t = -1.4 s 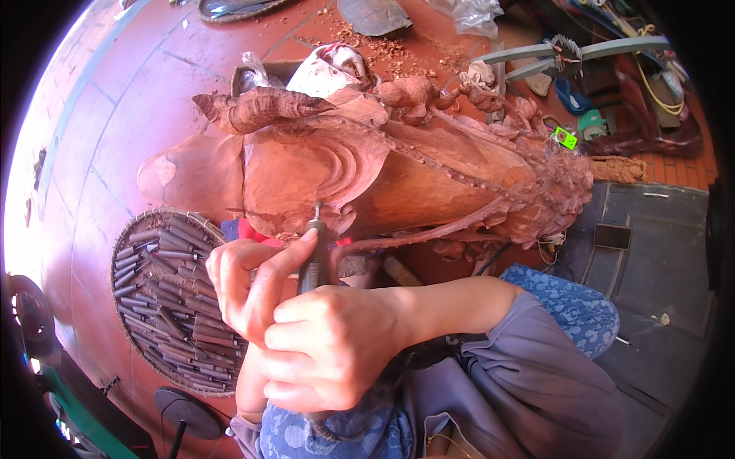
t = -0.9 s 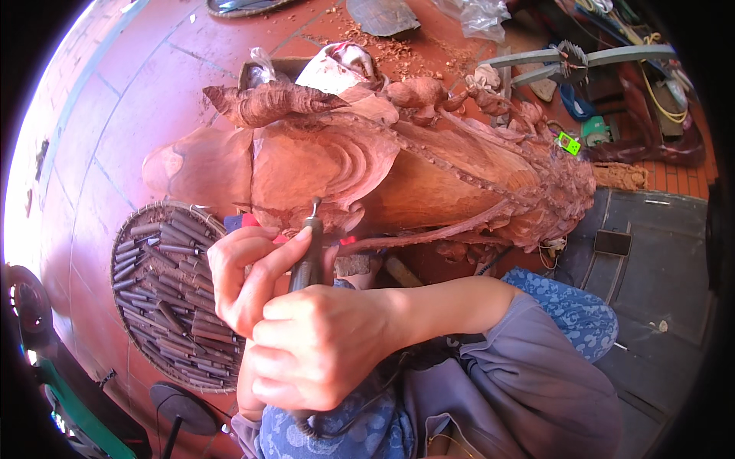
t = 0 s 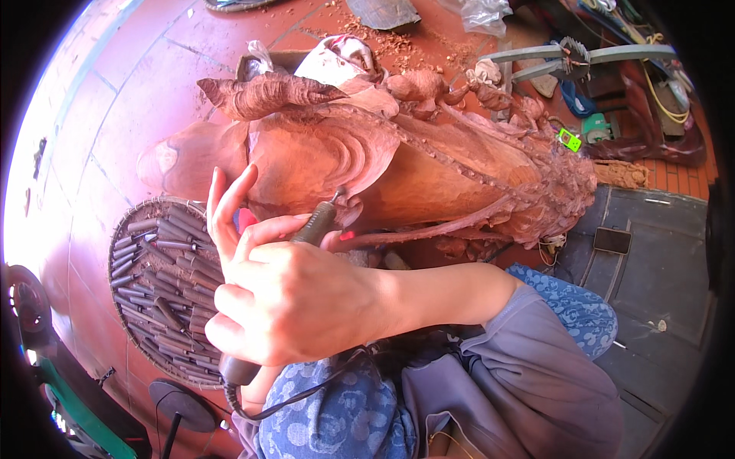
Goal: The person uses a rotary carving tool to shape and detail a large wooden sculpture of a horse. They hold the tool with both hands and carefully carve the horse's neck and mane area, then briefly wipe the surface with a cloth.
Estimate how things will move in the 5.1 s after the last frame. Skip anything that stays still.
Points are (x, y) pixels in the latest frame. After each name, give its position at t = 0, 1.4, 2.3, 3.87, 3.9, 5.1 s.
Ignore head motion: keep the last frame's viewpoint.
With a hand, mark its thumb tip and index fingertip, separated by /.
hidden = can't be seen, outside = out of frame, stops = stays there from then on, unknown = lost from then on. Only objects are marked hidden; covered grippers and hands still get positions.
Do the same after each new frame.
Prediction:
dark green rotary carving tool: (287, 275) (345, 301) (486, 237) (404, 291) (400, 288) (399, 306)
left hand: (339, 228)/(303, 222) (340, 242)/(326, 228) (442, 264)/(459, 241) (373, 258)/(410, 231) (368, 261)/(406, 234) (353, 280)/(375, 258)
right hand: (245, 347)/(249, 317) (315, 362)/(321, 356) (428, 230)/(435, 186) (381, 261)/(372, 228) (378, 263)/(368, 231) (369, 281)/(366, 242)

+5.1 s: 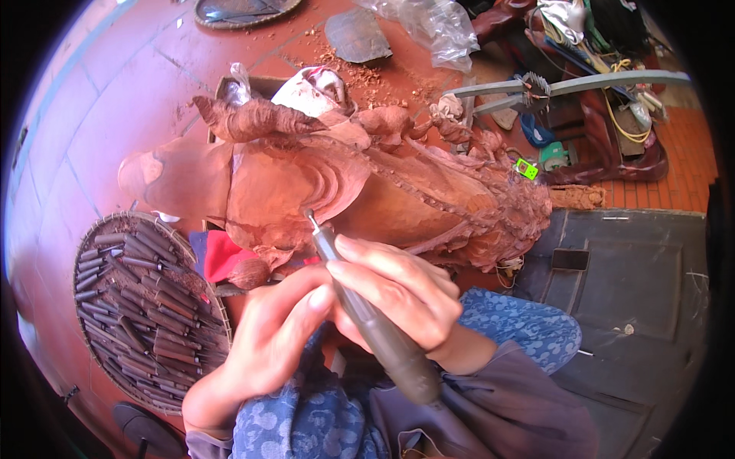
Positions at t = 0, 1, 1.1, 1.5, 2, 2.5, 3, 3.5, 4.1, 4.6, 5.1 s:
dark green rotary carving tool: (371, 320) (313, 297) (317, 292) (309, 304) (296, 313) (306, 305) (282, 312) (300, 309) (306, 308) (301, 311) (288, 315)
left hand: (327, 296)/(346, 278) (326, 236)/(305, 214) (326, 235)/(306, 211) (312, 245)/(296, 221) (314, 250)/(287, 237) (310, 253)/(294, 229) (301, 254)/(274, 239) (299, 261)/(286, 234) (309, 258)/(293, 227) (308, 254)/(286, 235) (300, 256)/(276, 244)
right hand: (343, 297)/(341, 260) (272, 369)/(293, 340) (271, 364)/(297, 334) (268, 370)/(289, 343) (258, 385)/(275, 363) (266, 368)/(281, 347) (255, 377)/(268, 362) (260, 374)/(279, 356) (258, 378)/(289, 352) (260, 381)/(290, 359) (252, 382)/(276, 363)

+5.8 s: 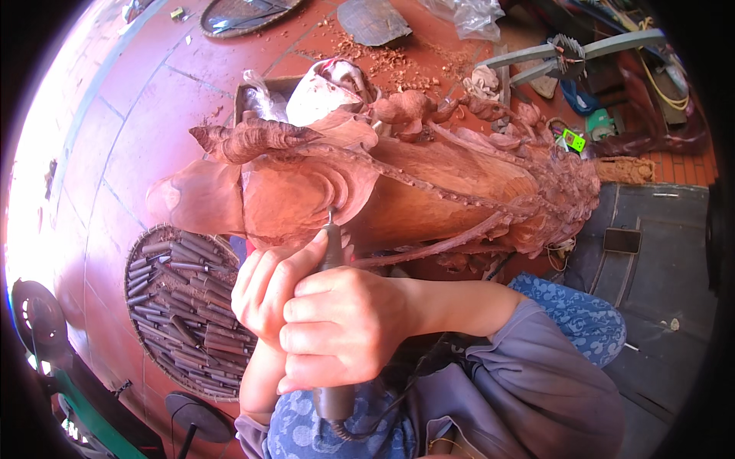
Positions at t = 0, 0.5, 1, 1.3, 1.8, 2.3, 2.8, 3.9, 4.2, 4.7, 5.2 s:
dark green rotary carving tool: (333, 312) (338, 312) (314, 318) (344, 335) (484, 253) (435, 266) (444, 229) (452, 226) (433, 219) (445, 257) (425, 225)
left hand: (331, 263)/(318, 231) (330, 263)/(320, 228) (312, 262)/(296, 246) (317, 279)/(308, 264) (421, 311)/(437, 275) (392, 256)/(425, 236) (394, 215)/(435, 205) (401, 214)/(432, 195) (380, 204)/(415, 182) (393, 231)/(425, 216) (365, 203)/(410, 184)
right hand: (307, 368)/(314, 354) (303, 371)/(321, 353) (272, 386)/(301, 361) (301, 380)/(325, 370) (423, 260)/(439, 217) (388, 262)/(379, 221) (394, 242)/(386, 185) (399, 238)/(390, 185) (387, 222)/(372, 176) (399, 251)/(386, 210) (378, 226)/(364, 176)

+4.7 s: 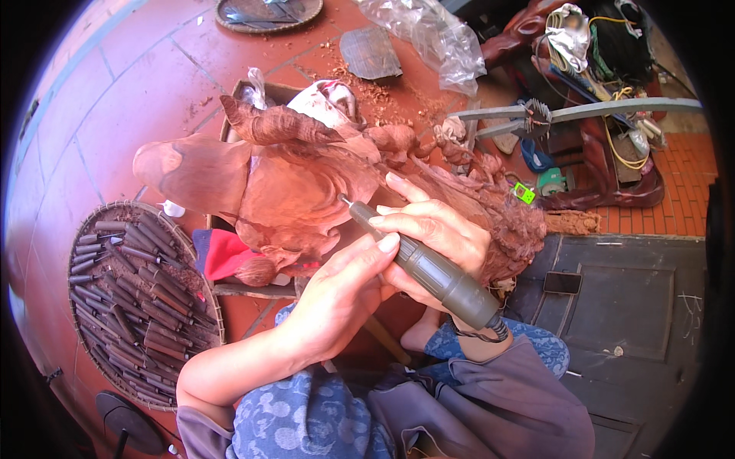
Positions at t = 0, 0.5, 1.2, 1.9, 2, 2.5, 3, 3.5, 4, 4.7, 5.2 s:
dark green rotary carving tool: (424, 265) (413, 234) (432, 241) (437, 244) (438, 244) (436, 233) (436, 246) (433, 249) (430, 240) (430, 256) (407, 236)
left hand: (383, 237)/(408, 230) (368, 207)/(402, 199) (387, 215)/(419, 208) (390, 220)/(424, 212) (392, 223)/(424, 215) (387, 211)/(419, 200) (394, 230)/(422, 220) (390, 231)/(418, 219) (384, 217)/(412, 208) (386, 231)/(412, 219) (360, 203)/(397, 192)
right hand: (380, 258)/(380, 218) (367, 233)/(368, 185) (388, 241)/(383, 196) (393, 244)/(386, 203) (394, 252)/(389, 205) (390, 239)/(385, 194) (393, 253)/(387, 208) (391, 251)/(385, 210) (388, 239)/(387, 199) (388, 252)/(385, 211) (365, 229)/(366, 181)

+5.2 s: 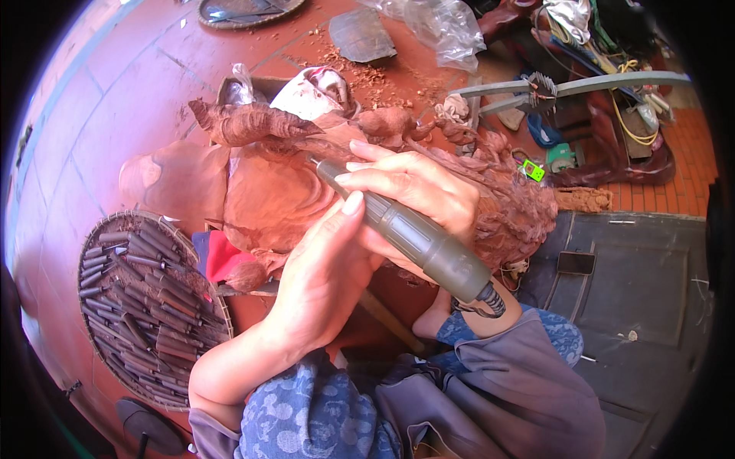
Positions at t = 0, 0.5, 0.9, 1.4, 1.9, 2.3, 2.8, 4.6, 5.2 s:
dark green rotary carving tool: (402, 229) (429, 236) (423, 238) (418, 234) (433, 250) (416, 236) (415, 238) (410, 242) (422, 239)
left hand: (345, 197)/(389, 181) (376, 213)/(414, 194) (374, 206)/(411, 195) (370, 207)/(405, 190) (381, 224)/(419, 214) (363, 208)/(404, 189) (364, 211)/(403, 193) (356, 212)/(395, 192) (369, 211)/(405, 194)
right hand: (357, 223)/(352, 173) (380, 233)/(378, 181) (378, 234)/(375, 187) (370, 230)/(370, 182) (386, 246)/(381, 205) (370, 228)/(367, 181) (372, 233)/(369, 185) (369, 235)/(359, 187) (378, 231)/(371, 188)

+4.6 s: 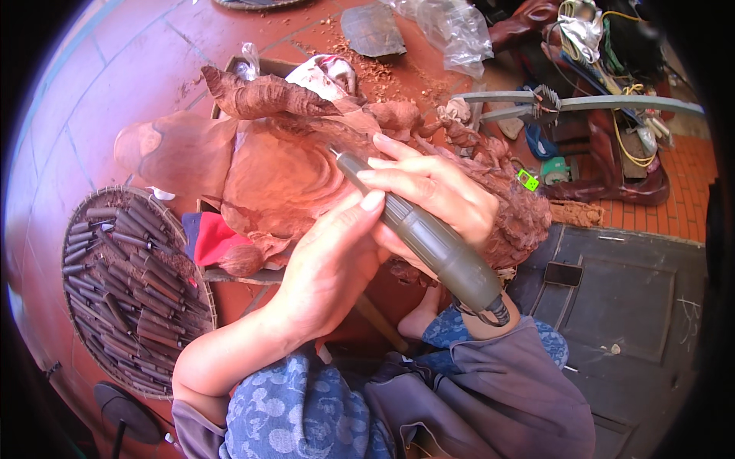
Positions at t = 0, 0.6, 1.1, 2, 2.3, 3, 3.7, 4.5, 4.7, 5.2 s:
dark green rotary carving tool: (417, 228) (429, 227) (434, 234) (434, 251) (432, 239) (432, 231) (433, 225) (420, 219) (418, 218) (435, 222)
left hand: (366, 193)/(404, 177) (378, 193)/(413, 181) (385, 205)/(423, 189) (386, 222)/(421, 210) (383, 208)/(420, 198) (383, 198)/(418, 194) (382, 193)/(416, 182) (364, 186)/(405, 177) (362, 184)/(403, 175) (381, 193)/(420, 177)
right hand: (373, 219)/(371, 168) (383, 216)/(382, 170) (387, 226)/(389, 179) (387, 246)/(389, 201) (385, 232)/(387, 185) (385, 224)/(389, 177) (384, 217)/(390, 168) (371, 217)/(375, 164) (370, 211)/(370, 161) (386, 215)/(387, 165)

